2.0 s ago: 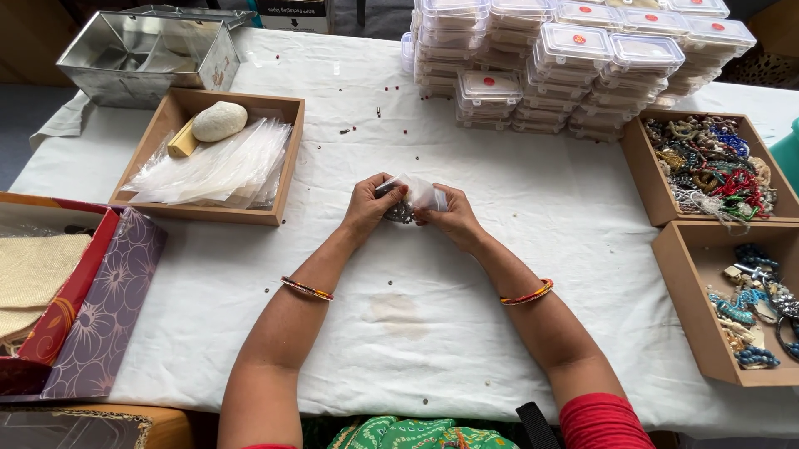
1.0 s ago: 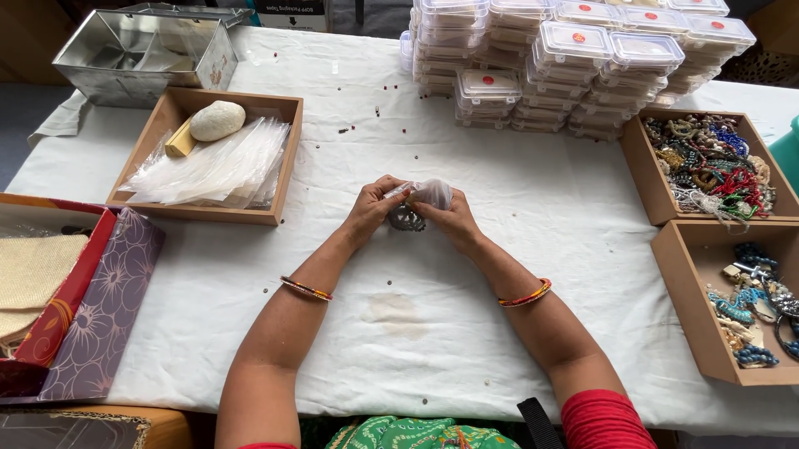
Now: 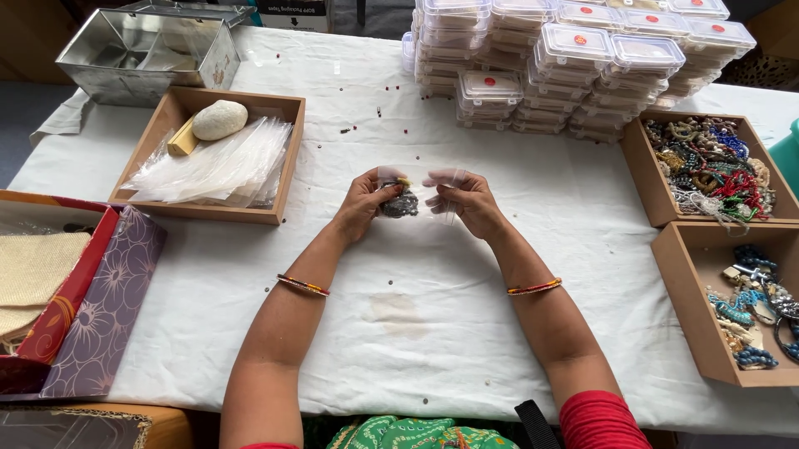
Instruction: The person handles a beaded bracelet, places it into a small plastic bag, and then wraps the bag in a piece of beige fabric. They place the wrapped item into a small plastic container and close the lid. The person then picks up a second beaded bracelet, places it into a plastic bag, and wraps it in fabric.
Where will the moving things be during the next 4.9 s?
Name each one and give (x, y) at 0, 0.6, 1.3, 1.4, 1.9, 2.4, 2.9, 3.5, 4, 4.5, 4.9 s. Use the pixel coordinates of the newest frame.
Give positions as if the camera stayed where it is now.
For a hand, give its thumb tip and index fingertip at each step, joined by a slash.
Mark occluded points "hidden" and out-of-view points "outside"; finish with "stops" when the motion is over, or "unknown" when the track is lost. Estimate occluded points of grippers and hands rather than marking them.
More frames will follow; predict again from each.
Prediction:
dark beaded bracelet in clear plastic bag: (404, 200) (409, 197) (411, 194) (407, 193) (413, 208) (420, 187) (419, 201) (417, 202) (420, 194) (419, 185) (424, 173)
left hand: (400, 187)/(404, 178) (399, 188)/(406, 176) (411, 193)/(402, 165) (411, 194)/(403, 178) (409, 187)/(406, 200) (386, 171)/(402, 183) (412, 185)/(412, 186) (400, 192)/(409, 188) (413, 202)/(407, 168) (411, 195)/(405, 160) (419, 201)/(427, 190)
right hand: (441, 184)/(432, 173) (448, 180)/(449, 180) (429, 190)/(435, 169) (417, 197)/(422, 179) (419, 197)/(426, 189) (417, 194)/(418, 185) (430, 185)/(429, 184) (434, 191)/(426, 187) (424, 198)/(435, 171) (433, 186)/(425, 172) (438, 178)/(431, 178)

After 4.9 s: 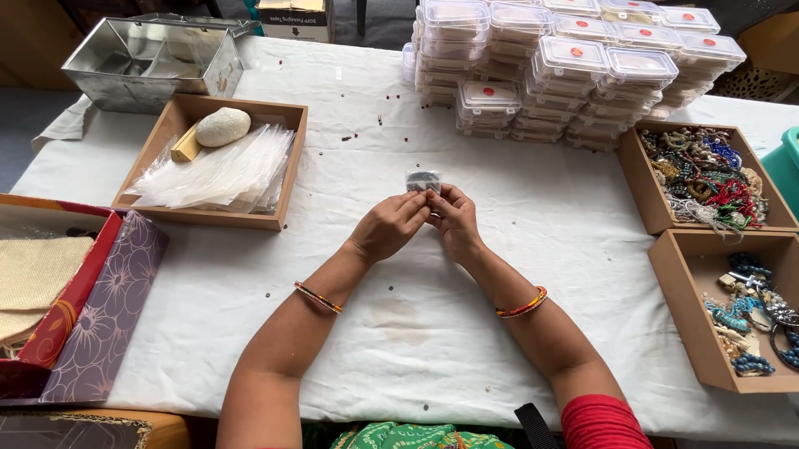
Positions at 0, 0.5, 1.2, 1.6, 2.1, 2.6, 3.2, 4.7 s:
dark beaded bracelet in clear plastic bag: (423, 185) (418, 210) (407, 216) (411, 216) (412, 217) (427, 210) (452, 188) (413, 228)
beige fabric pouch: (37, 273) (37, 273) (37, 273) (37, 273) (19, 276) (340, 191) (404, 215) (386, 195)
left hand: (418, 212)/(426, 201) (417, 204)/(411, 195) (235, 149)/(215, 145) outside/(20, 281) (25, 295)/(1, 279) (298, 171)/(311, 155) (403, 265)/(408, 239) (398, 225)/(411, 202)
right hand: (437, 189)/(430, 189) (417, 212)/(419, 202) (410, 217)/(409, 197) (413, 221)/(412, 201) (413, 220)/(413, 200) (424, 213)/(428, 194) (453, 194)/(463, 181) (408, 234)/(407, 222)

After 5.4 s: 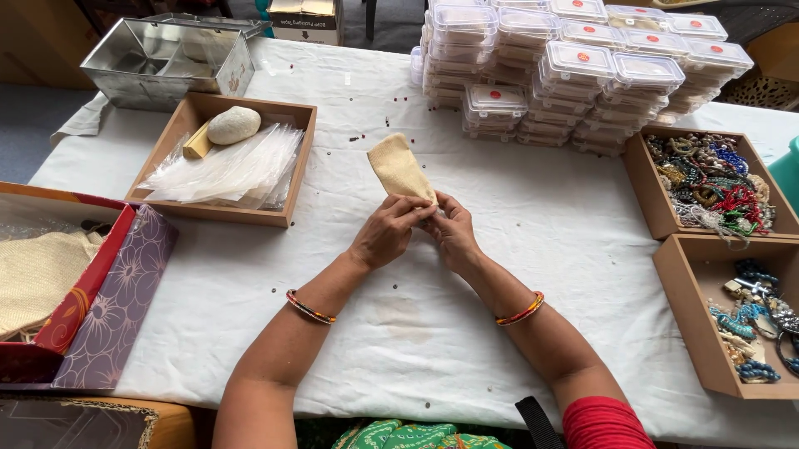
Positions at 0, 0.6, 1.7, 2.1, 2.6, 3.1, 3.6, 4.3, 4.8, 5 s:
beige fabric pouch: (401, 171) (392, 186) (428, 204) (431, 200) (424, 196) (424, 202) (419, 204) (423, 205) (420, 206) (415, 204)
left hand: (411, 220)/(432, 203) (409, 200)/(409, 190) (431, 237)/(408, 174) (421, 227)/(422, 224) (417, 223)/(419, 219) (428, 244)/(427, 217) (419, 230)/(422, 221) (417, 235)/(418, 217) (421, 227)/(422, 216) (412, 219)/(410, 211)
right hand: (428, 207)/(434, 190) (423, 210)/(429, 189) (442, 215)/(438, 204) (426, 218)/(438, 203) (428, 221)/(438, 190) (429, 221)/(434, 209) (420, 229)/(421, 203) (417, 235)/(424, 205) (420, 227)/(431, 204) (424, 226)/(423, 202)

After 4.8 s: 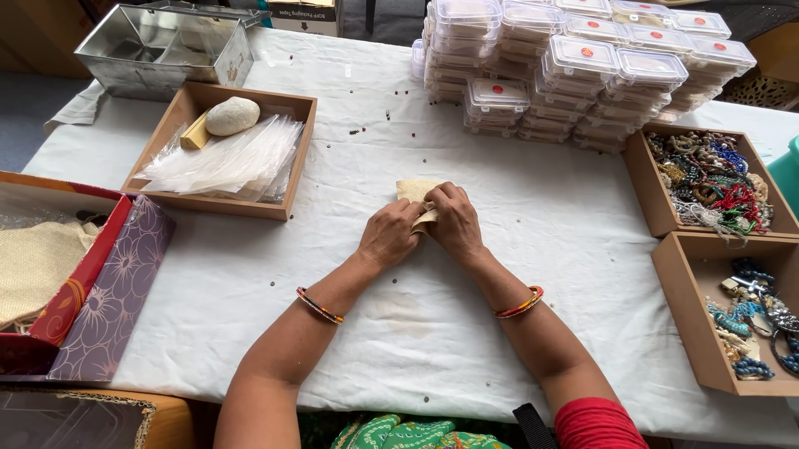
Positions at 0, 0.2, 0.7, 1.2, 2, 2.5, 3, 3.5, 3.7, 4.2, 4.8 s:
beige fabric pouch: (419, 201) (415, 199) (414, 211) (418, 210) (414, 211) (409, 209) (410, 217) (406, 214) (414, 208) (409, 219) (410, 220)
left hand: (420, 223)/(421, 212) (412, 214)/(409, 206) (400, 230)/(403, 217) (402, 221)/(399, 215) (402, 203)/(393, 198) (398, 204)/(382, 199) (403, 221)/(404, 211) (409, 213)/(404, 205) (391, 209)/(386, 199) (400, 214)/(402, 203) (394, 211)/(407, 208)
right hand: (419, 222)/(431, 199) (423, 221)/(422, 197) (427, 229)/(422, 218) (431, 222)/(431, 214) (424, 209)/(430, 199) (430, 196)/(436, 196) (435, 198)/(436, 194) (417, 215)/(412, 197) (434, 203)/(428, 192) (424, 220)/(416, 211) (425, 216)/(422, 207)

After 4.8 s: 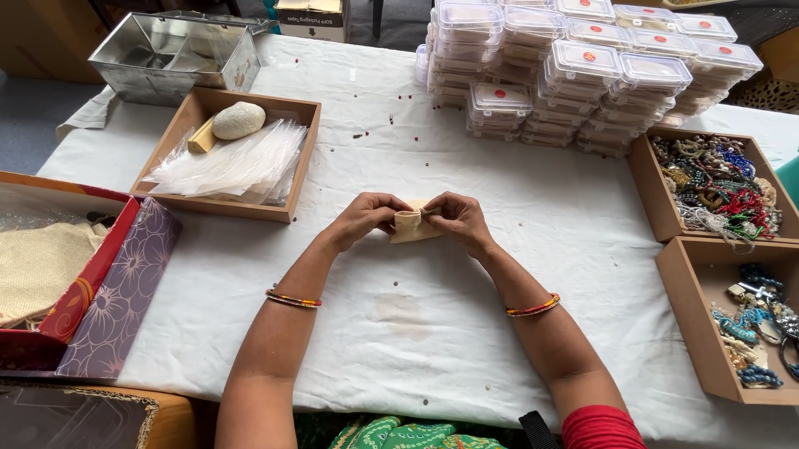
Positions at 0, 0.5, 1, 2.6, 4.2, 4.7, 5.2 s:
beige fabric pouch: (413, 223) (417, 217) (410, 218) (410, 220) (435, 214) (435, 214) (433, 203)
left hand: (397, 214)/(410, 211) (403, 214)/(410, 204) (404, 213)/(404, 206) (402, 199)/(392, 192) unknown
right hand: (428, 219)/(425, 210) (429, 208)/(427, 197) (421, 207)/(427, 184) (426, 206)/(424, 189) (455, 214)/(446, 212) (453, 213)/(445, 210) (448, 211)/(446, 205)

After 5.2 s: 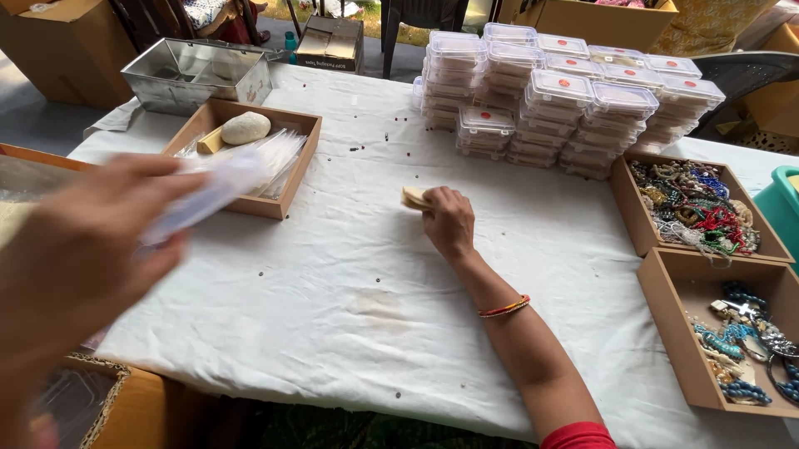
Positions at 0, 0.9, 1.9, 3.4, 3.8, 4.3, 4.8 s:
clear plastic container with hinged lid: (210, 193) (399, 197) (416, 199) stops
left hand: (239, 233)/(260, 183) (390, 209)/(390, 183) (399, 236)/(396, 176) (404, 230)/(393, 186) (402, 229)/(403, 202) (402, 209)/(406, 185) (402, 211)/(397, 182)
right hand: (429, 207)/(427, 200) (434, 197)/(428, 190) (424, 210)/(418, 196) (421, 215)/(418, 206) (412, 235)/(424, 184) (426, 213)/(447, 171) (426, 217)/(440, 183)

